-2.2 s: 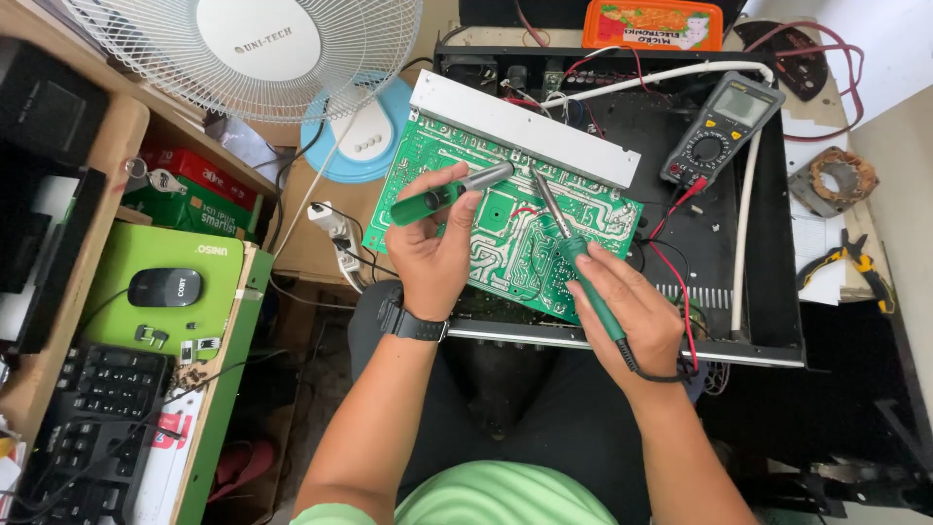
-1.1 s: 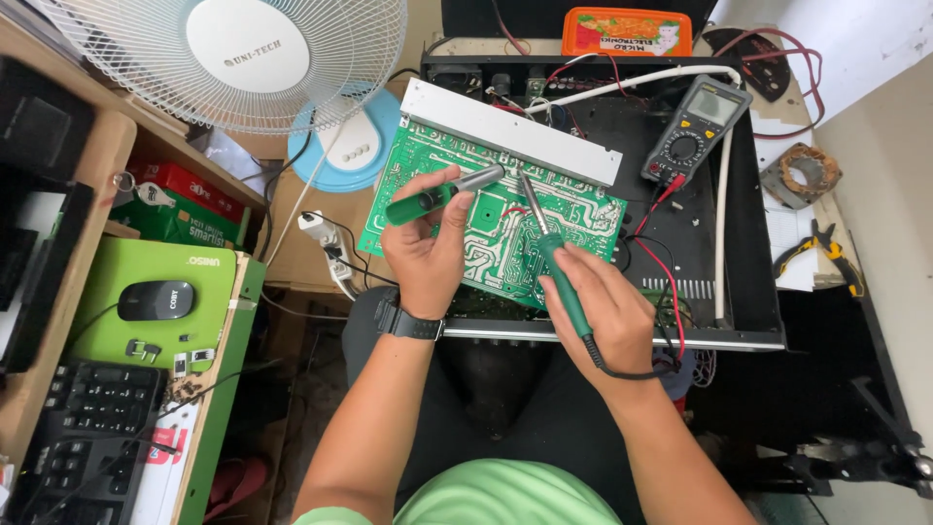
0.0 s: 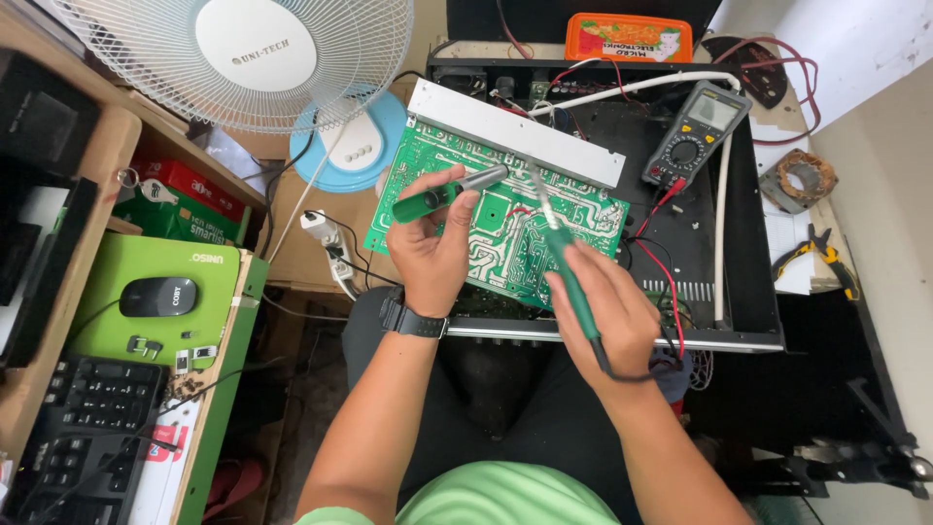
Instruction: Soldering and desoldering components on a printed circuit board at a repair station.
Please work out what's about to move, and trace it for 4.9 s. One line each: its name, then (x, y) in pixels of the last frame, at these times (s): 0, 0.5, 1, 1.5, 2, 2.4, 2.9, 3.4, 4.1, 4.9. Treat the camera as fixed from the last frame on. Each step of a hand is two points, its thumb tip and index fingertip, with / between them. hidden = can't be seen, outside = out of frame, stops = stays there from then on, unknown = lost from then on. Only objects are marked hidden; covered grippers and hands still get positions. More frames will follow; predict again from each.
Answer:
green-handled soldering iron: (563, 245) (713, 261) (769, 284) (623, 259) (562, 253) (560, 253) (587, 249) (595, 249) (593, 246) (572, 244)
right hand: (552, 275)/(563, 249) (726, 285)/(743, 270) (795, 291)/(796, 288) (627, 275)/(636, 261) (556, 280)/(566, 257) (552, 281)/(562, 258) (591, 272)/(600, 253) (597, 270)/(609, 252) (594, 267)/(609, 250) (566, 271)/(582, 247)

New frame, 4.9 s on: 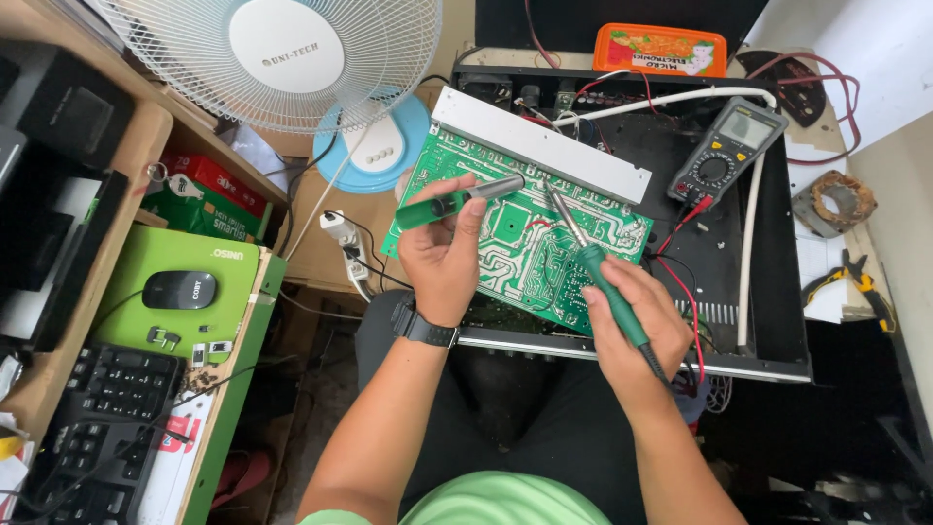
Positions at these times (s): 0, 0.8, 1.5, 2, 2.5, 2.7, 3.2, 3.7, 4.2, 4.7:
green-handled soldering iron: (593, 261) (628, 247) (612, 255) (581, 266) (581, 265) (580, 263) (626, 251) (627, 245) (636, 234) (645, 222)
right hand: (585, 288)/(604, 265) (640, 263)/(646, 244) (612, 277)/(625, 259) (568, 295)/(581, 273) (569, 292)/(587, 270) (569, 290)/(580, 268) (640, 265)/(645, 252) (643, 257)/(650, 242) (657, 241)/(658, 227) (664, 229)/(670, 215)

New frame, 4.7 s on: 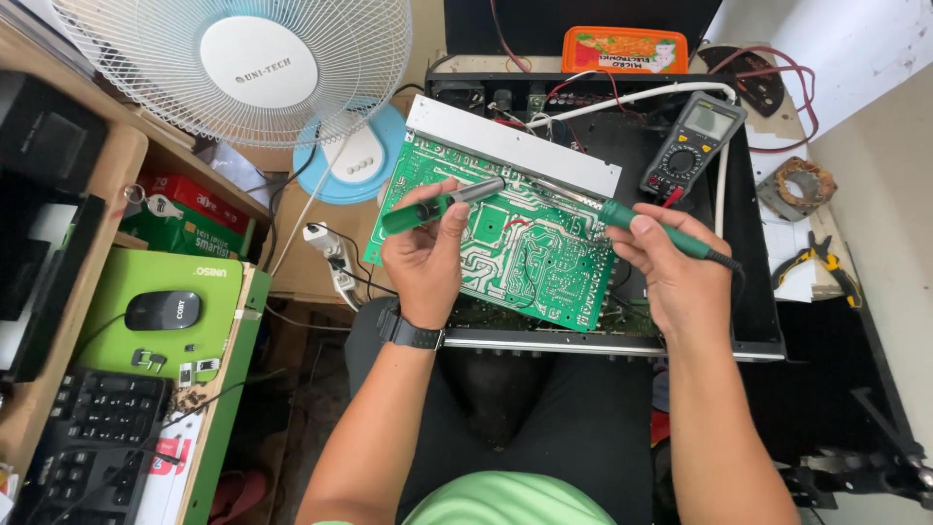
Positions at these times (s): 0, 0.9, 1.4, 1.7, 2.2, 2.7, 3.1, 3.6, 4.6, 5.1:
green-handled soldering iron: (617, 214) (607, 198) (533, 237) (511, 251) (510, 257) (569, 258) (613, 247) (604, 238) (572, 252) (591, 245)
right hand: (635, 220)/(640, 206) (620, 216)/(627, 190) (529, 273)/(525, 252) (504, 282)/(503, 267) (501, 285)/(498, 273) (568, 293)/(565, 273) (634, 263)/(632, 247) (625, 250)/(627, 235) (569, 281)/(577, 262) (602, 266)/(606, 247)

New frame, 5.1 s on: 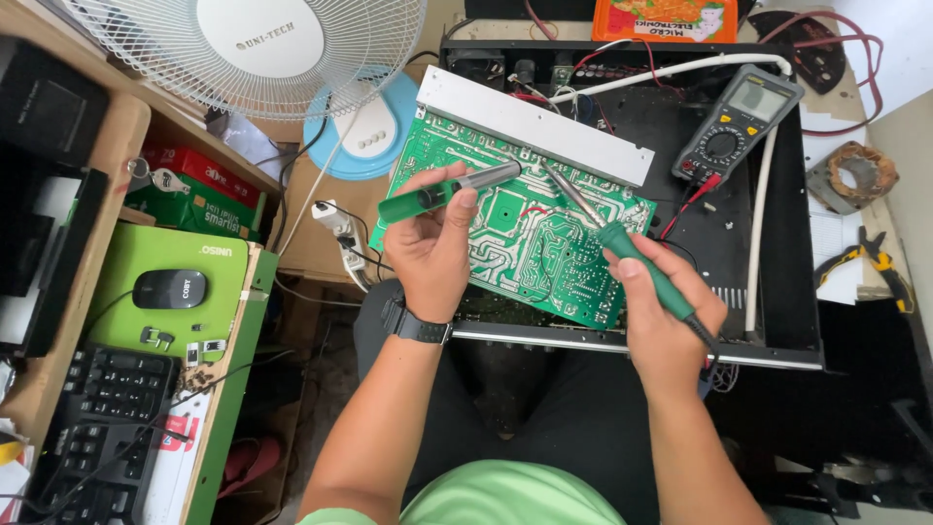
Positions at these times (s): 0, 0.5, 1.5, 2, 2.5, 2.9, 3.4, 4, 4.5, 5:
green-handled soldering iron: (615, 239) (599, 246) (604, 241) (606, 239) (593, 242) (603, 240) (617, 235) (635, 210) (640, 204) (628, 223)
right hand: (626, 263)/(632, 242) (602, 272)/(614, 250) (607, 267)/(620, 244) (611, 267)/(623, 246) (592, 271)/(605, 248) (606, 264)/(617, 243) (627, 254)/(638, 232) (643, 227)/(658, 201) (649, 221)/(663, 195) (640, 236)/(645, 219)

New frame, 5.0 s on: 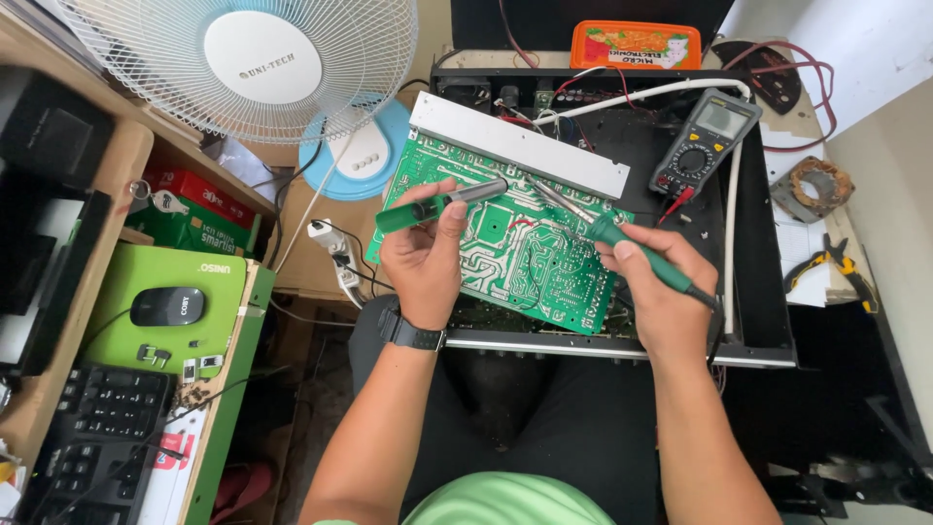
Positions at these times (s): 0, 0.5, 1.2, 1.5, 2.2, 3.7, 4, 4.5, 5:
green-handled soldering iron: (606, 232) (603, 235) (585, 242) (573, 253) (584, 246) (604, 238) (602, 237) stops
right hand: (619, 244)/(623, 228) (618, 251)/(624, 234) (587, 270)/(592, 251) (572, 282)/(575, 264) (590, 267)/(592, 248) (622, 255)/(624, 241) (618, 254)/(622, 238) stops

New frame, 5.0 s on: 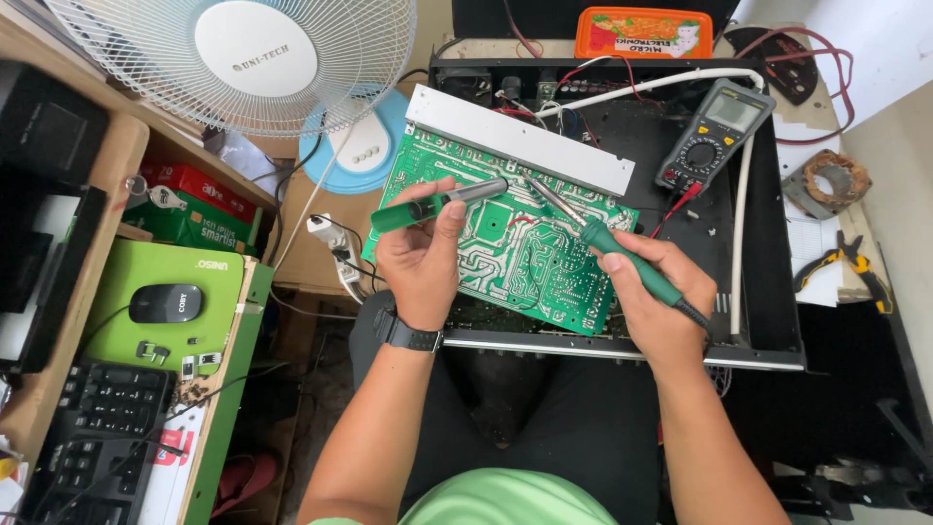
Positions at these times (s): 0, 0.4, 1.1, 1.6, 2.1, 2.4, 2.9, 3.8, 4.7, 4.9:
green-handled soldering iron: (598, 236) (599, 237) (600, 236) (596, 240) (586, 247) (579, 251) (578, 252) (570, 256) stops
right hand: (613, 254)/(620, 236) (615, 255)/(621, 237) (614, 253)/(620, 234) (607, 260)/(616, 242) (591, 270)/(599, 249) (582, 276)/(587, 255) (580, 277)/(584, 256) (570, 285)/(573, 266) stops

